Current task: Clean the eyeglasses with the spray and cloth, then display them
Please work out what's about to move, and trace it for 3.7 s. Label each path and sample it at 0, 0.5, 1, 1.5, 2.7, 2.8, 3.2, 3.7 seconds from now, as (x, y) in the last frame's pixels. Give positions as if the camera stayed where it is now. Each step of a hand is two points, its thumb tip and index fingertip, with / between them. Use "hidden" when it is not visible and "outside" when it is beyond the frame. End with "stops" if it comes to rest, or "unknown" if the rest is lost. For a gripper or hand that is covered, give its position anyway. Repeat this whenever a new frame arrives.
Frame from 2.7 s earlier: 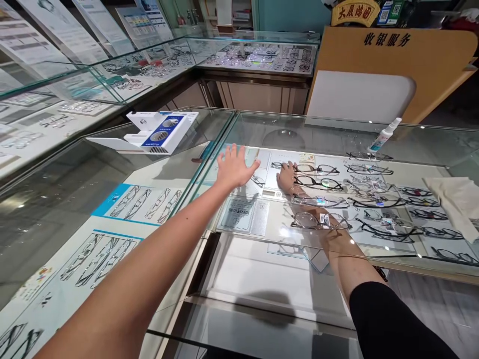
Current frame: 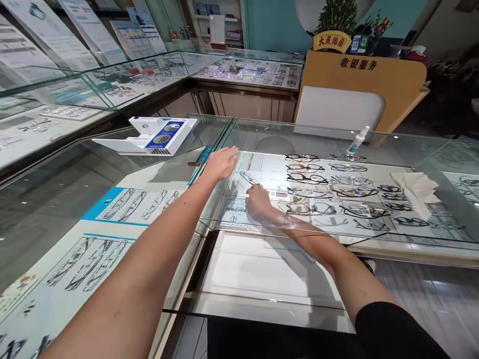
dark thin-framed eyeglasses: (248, 179) (246, 178) (250, 235) (247, 181) (255, 177) stops
white drawer with glass front: (269, 274) (269, 274) (269, 274) (269, 274) (268, 267) (270, 262) (274, 254) (274, 244)
left hand: (236, 158)/(237, 150) (236, 160)/(231, 150) (237, 157)/(231, 148) (224, 153)/(227, 151) (227, 152)/(224, 150) (226, 153)/(220, 147) (219, 181)/(211, 170) (212, 182)/(203, 173)
right hand: (248, 198)/(247, 196) (247, 182)/(248, 180) (252, 246)/(251, 239) (252, 195)/(249, 191) (352, 306)/(375, 258) (349, 300)/(377, 250) (348, 262)/(380, 222) (352, 236)/(391, 209)

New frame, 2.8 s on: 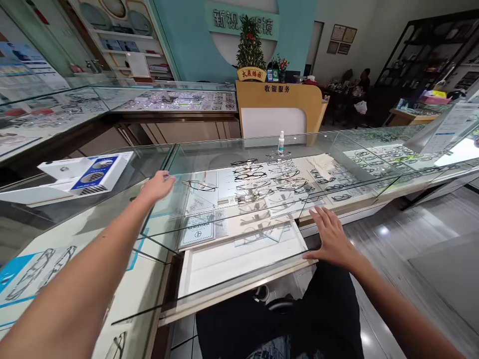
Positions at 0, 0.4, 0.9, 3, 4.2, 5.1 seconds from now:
thin metal-rimmed eyeglasses: (278, 156) (278, 156) (278, 156) (278, 156) (244, 127) (250, 139)
white drawer with glass front: (241, 259) (242, 251) (241, 243) (243, 238) hidden hidden
left hand: (173, 176)/(166, 174) (170, 203)/(160, 197) (163, 204)/(151, 201) unknown
right hand: (301, 253)/(307, 211) (294, 228)/(307, 193) (293, 209)/(313, 182) (294, 198)/(306, 179) (259, 147)/(268, 149) (238, 143)/(237, 138)

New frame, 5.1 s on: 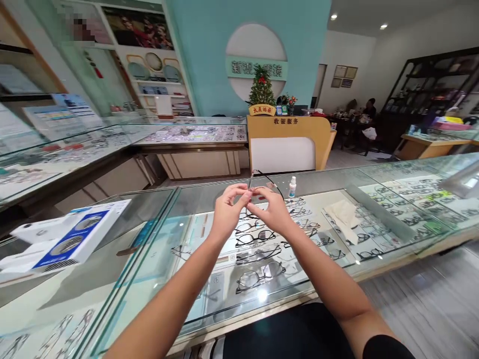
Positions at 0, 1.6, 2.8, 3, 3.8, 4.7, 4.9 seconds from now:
thin metal-rimmed eyeglasses: (260, 185) (407, 253) (285, 193) (257, 194) (252, 203) (265, 190) (266, 190)
small white spray bottle: (293, 186) (293, 186) (238, 199) (220, 206) (235, 214) (191, 194) (176, 204)
cream cleaning cloth: (344, 217) (225, 202) (197, 224) stops
left hand: (253, 192)/(252, 197) (218, 192)/(213, 192) (236, 181)/(243, 202) (208, 183)/(224, 210) (236, 200)/(239, 221) (195, 197)/(194, 196) (187, 205)/(184, 202)
right hand: (246, 204)/(246, 196) (391, 251)/(386, 248) (273, 203)/(270, 213) (248, 202)/(249, 213) (248, 212)/(248, 224) (260, 196)/(257, 204) (260, 196)/(257, 203)

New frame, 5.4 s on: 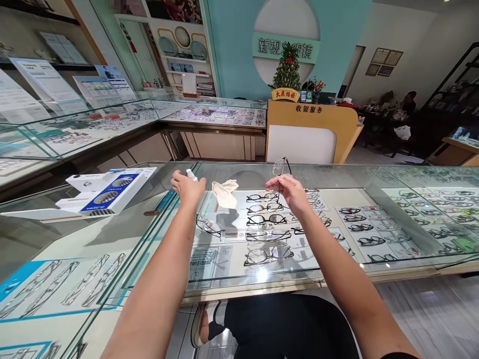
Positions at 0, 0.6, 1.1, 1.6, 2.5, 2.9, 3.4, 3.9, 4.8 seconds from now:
cream cleaning cloth: (225, 192) (230, 191) (228, 192) (227, 190) (254, 188) (266, 196) (268, 202) (266, 207) (269, 201)
left hand: (202, 180)/(181, 171) (232, 185)/(223, 184) (228, 181)/(221, 186) (226, 181)/(222, 183) (251, 173)/(245, 177) (266, 184)/(258, 190) (268, 186)/(268, 197) (277, 194)/(276, 183) (274, 191)/(274, 194)

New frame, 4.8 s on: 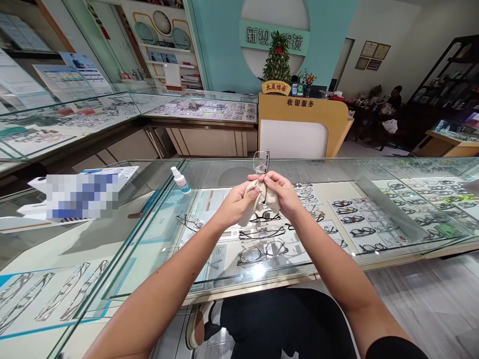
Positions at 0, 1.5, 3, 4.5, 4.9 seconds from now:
thin metal-rimmed eyeglasses: (262, 170) (256, 185) (254, 186) (254, 187) (246, 194)
cream cleaning cloth: (260, 198) (243, 189) (245, 188) (245, 191) (240, 194)
left hand: (265, 188)/(266, 191) (251, 176)/(251, 178) (252, 179)/(249, 175) (245, 172)/(248, 179) (242, 170)/(242, 181)
right hand: (264, 176)/(262, 183) (257, 186)/(259, 194) (256, 188)/(257, 196) (255, 187)/(256, 196) (244, 198)/(244, 207)

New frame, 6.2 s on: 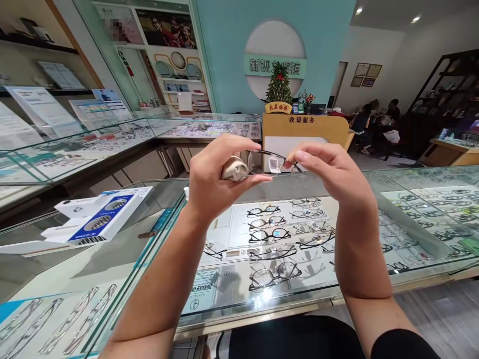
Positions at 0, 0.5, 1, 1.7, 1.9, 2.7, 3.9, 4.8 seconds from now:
thin metal-rimmed eyeglasses: (271, 163) (268, 155) (275, 168) (269, 156) (274, 160) (283, 147) (259, 150) (259, 135)
cream cleaning cloth: (235, 169) (219, 158) (235, 166) (241, 176) (242, 172) (244, 179) (209, 167) (219, 167)
left hand: (277, 187)/(259, 153) (263, 170)/(242, 142) (274, 186)/(261, 152) (244, 146)/(237, 151) (244, 144)/(240, 151) (247, 149)/(244, 155) (249, 165)/(222, 135) (248, 151)/(219, 124)
right hand: (292, 154)/(286, 170) (286, 169)/(287, 133) (282, 163)/(285, 175) (258, 169)/(261, 177) (257, 172)/(257, 179) (274, 155)/(279, 165) (276, 166)/(282, 130) (278, 149)/(290, 123)

